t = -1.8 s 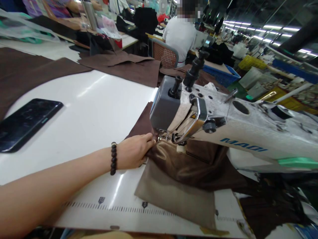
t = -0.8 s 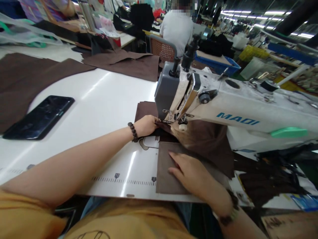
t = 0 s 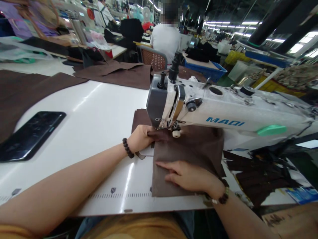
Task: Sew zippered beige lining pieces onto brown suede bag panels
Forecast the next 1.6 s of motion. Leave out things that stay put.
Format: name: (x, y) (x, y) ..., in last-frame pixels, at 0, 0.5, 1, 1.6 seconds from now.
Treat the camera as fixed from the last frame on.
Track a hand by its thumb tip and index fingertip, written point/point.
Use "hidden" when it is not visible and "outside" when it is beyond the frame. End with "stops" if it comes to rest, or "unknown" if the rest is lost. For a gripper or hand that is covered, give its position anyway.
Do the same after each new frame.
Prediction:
brown suede panel with zipper and beige lining: (189, 149) (185, 137) (187, 147) (190, 145)
left hand: (159, 138)/(160, 140) (158, 135)/(161, 139) (165, 145)/(163, 145) (166, 161)/(165, 147)

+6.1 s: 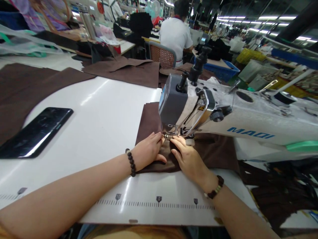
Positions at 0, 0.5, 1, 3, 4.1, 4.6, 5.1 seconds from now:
brown suede panel with zipper and beige lining: (191, 149) (191, 151) (192, 150) (177, 180) (173, 182) (175, 190) (178, 194)
left hand: (167, 164)/(164, 139) (167, 164)/(163, 141) (167, 163)/(168, 142) (166, 160)/(166, 148) (162, 165)/(167, 152) unknown
right hand: (174, 150)/(169, 140) (173, 151)/(168, 140) (172, 151)/(168, 139) (176, 157)/(170, 145) (172, 157)/(167, 150) (172, 163)/(165, 164) (176, 168)/(171, 177)

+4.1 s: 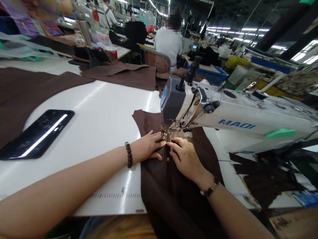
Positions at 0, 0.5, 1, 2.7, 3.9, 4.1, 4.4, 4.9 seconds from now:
brown suede panel with zipper and beige lining: (174, 174) (176, 180) (180, 184) (201, 185) (184, 171) (185, 173) (183, 188) (171, 189)
right hand: (172, 152)/(167, 146) (173, 157)/(166, 158) (176, 161)/(172, 170) unknown

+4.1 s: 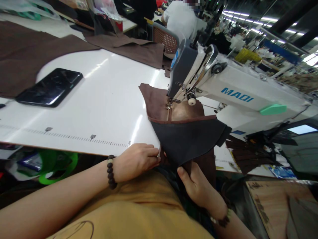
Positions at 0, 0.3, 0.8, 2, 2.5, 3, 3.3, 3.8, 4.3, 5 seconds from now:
brown suede panel with zipper and beige lining: (184, 133) (181, 140) (169, 146) (171, 142) (170, 140) (170, 137) (170, 136) (169, 133) (169, 131) (170, 125)
left hand: (162, 162)/(155, 164) (157, 143)/(154, 146) (159, 156)/(166, 135) (168, 163)/(168, 141) (168, 161)/(168, 141) (166, 156)/(168, 136) (166, 150)/(169, 131) (165, 137)/(169, 122) (164, 134)/(168, 118) (165, 141)/(168, 130)
right hand: (177, 168)/(170, 156) (163, 187)/(161, 158) (168, 170)/(162, 155) (174, 141)/(169, 130) (173, 140)/(169, 129) (173, 135)/(170, 124) (173, 129)/(170, 120) (171, 119)/(170, 110) (172, 122)/(172, 111) unknown

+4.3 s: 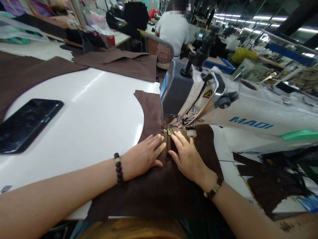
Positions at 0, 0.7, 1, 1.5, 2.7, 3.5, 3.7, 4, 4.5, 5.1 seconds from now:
brown suede panel with zipper and beige lining: (168, 163) (168, 155) (169, 151) (168, 142) (168, 137) (168, 136) (169, 134) (168, 131) (168, 130) (171, 134)
left hand: (163, 167)/(166, 145) (163, 180)/(167, 163) (163, 176)/(166, 160) (162, 157)/(166, 147) (164, 161)/(166, 143) (165, 158)/(167, 142) (165, 155)/(167, 140) (166, 150)/(167, 136) (166, 148)/(167, 135) (160, 143)/(164, 136)

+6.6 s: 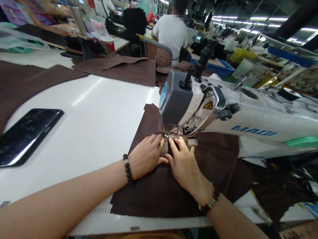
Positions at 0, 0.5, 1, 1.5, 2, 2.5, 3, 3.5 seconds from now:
left hand: (169, 162)/(165, 140) (171, 163)/(164, 140) (170, 163)/(164, 139) (171, 161)/(163, 139) (172, 159)/(163, 139) (171, 157)/(162, 139) (170, 157)/(163, 140) (169, 154)/(161, 141)
right hand: (169, 153)/(169, 138) (170, 153)/(169, 138) (168, 153)/(170, 139) (169, 152)/(169, 138) (169, 150)/(169, 137) (168, 149)/(169, 136) (167, 149)/(169, 137) (211, 140)/(213, 135)

